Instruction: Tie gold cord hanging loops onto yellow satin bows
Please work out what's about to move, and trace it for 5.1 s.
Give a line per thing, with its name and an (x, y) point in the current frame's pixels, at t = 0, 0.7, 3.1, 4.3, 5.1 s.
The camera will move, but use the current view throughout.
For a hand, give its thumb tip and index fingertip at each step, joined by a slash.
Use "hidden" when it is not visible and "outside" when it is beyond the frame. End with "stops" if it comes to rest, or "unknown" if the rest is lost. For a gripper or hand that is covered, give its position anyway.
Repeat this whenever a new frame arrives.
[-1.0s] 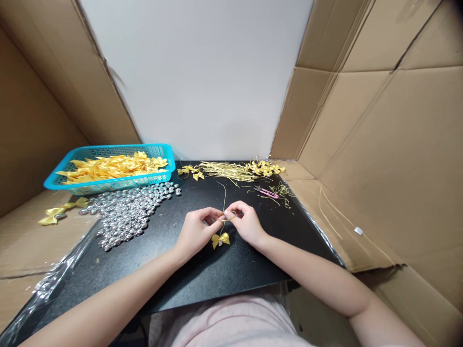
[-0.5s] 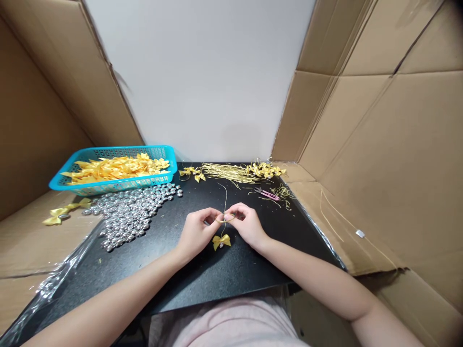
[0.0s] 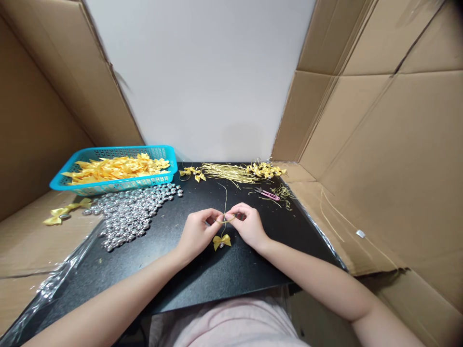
left hand: (223, 217)/(224, 222) (223, 218)/(224, 223) (221, 215)/(220, 222) (224, 218)/(222, 223) (222, 245)/(219, 247)

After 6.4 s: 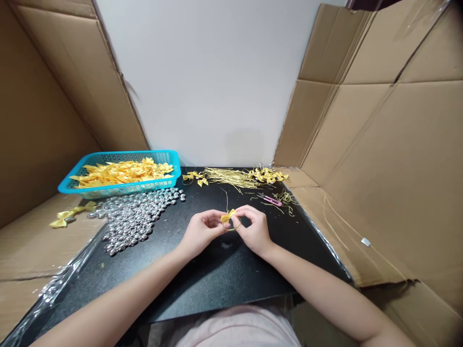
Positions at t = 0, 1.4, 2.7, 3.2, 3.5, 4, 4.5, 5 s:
yellow satin bow with silver bell and gold cord: (228, 217) (226, 215) (223, 219) (210, 206) (205, 201) (216, 201) (205, 181) (229, 214)
left hand: (233, 225)/(231, 219) (224, 221)/(222, 227) (225, 221)/(223, 226) (211, 207)/(211, 209) (205, 202)/(205, 204) (214, 205)/(213, 205) (203, 186)/(201, 184) (226, 220)/(223, 220)
right hand: (234, 217)/(232, 222) (228, 217)/(227, 205) (227, 215)/(228, 221) (264, 195)/(263, 201) (281, 191)/(277, 193) (233, 215)/(236, 224) (239, 225)/(246, 234) (240, 223)/(243, 235)

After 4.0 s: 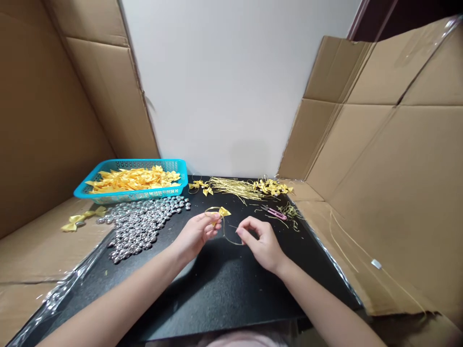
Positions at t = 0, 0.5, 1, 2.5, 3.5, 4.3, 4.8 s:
yellow satin bow with silver bell and gold cord: (222, 213) (213, 193) (235, 227) (236, 236) stops
left hand: (220, 216)/(219, 216) (210, 197)/(209, 195) (231, 233)/(229, 233) (238, 239)/(233, 243) (240, 244)/(232, 252) (235, 241)/(229, 245) (236, 240)/(232, 245)
right hand: (239, 229)/(242, 238) (245, 240)/(252, 250) (246, 237)/(249, 250) (248, 242)/(254, 257) (244, 247)/(252, 260) stops

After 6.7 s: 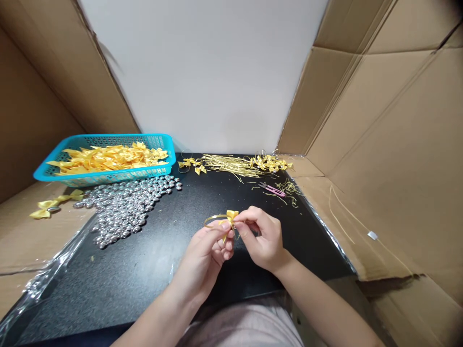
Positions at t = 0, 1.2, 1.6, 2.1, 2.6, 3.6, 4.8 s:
yellow satin bow with silver bell and gold cord: (231, 218) (232, 220) (232, 220) (231, 221) (229, 218) (221, 217) (228, 210)
left hand: (234, 222)/(232, 225) (232, 223)/(227, 228) (230, 224)/(225, 229) (231, 225)/(225, 232) (228, 223)/(223, 227) (224, 220)/(219, 217) (226, 213)/(229, 206)
right hand: (238, 224)/(234, 225) (241, 224)/(239, 234) (242, 226)/(244, 240) (238, 227)/(240, 236) (234, 222)/(238, 230) (260, 198)/(261, 209) (238, 200)/(239, 200)

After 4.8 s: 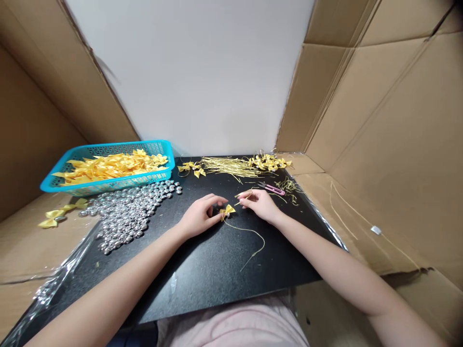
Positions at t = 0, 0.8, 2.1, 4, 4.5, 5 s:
yellow satin bow with silver bell and gold cord: (227, 211) (224, 209) (216, 213) (228, 231) (229, 231) hidden
left hand: (225, 214)/(229, 207) (219, 210)/(225, 207) (215, 214)/(216, 199) unknown
right hand: (237, 201)/(238, 201) (250, 259)/(254, 268) (238, 179)/(248, 174) (218, 186)/(217, 198) (220, 184)/(215, 191) unknown

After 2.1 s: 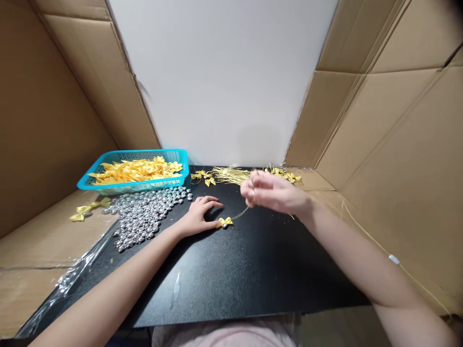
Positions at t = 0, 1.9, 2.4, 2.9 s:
yellow satin bow with silver bell and gold cord: (225, 223) (234, 242) (234, 242) hidden
right hand: (248, 193)/(257, 189) (228, 197)/(226, 207) (230, 194)/(224, 201) unknown

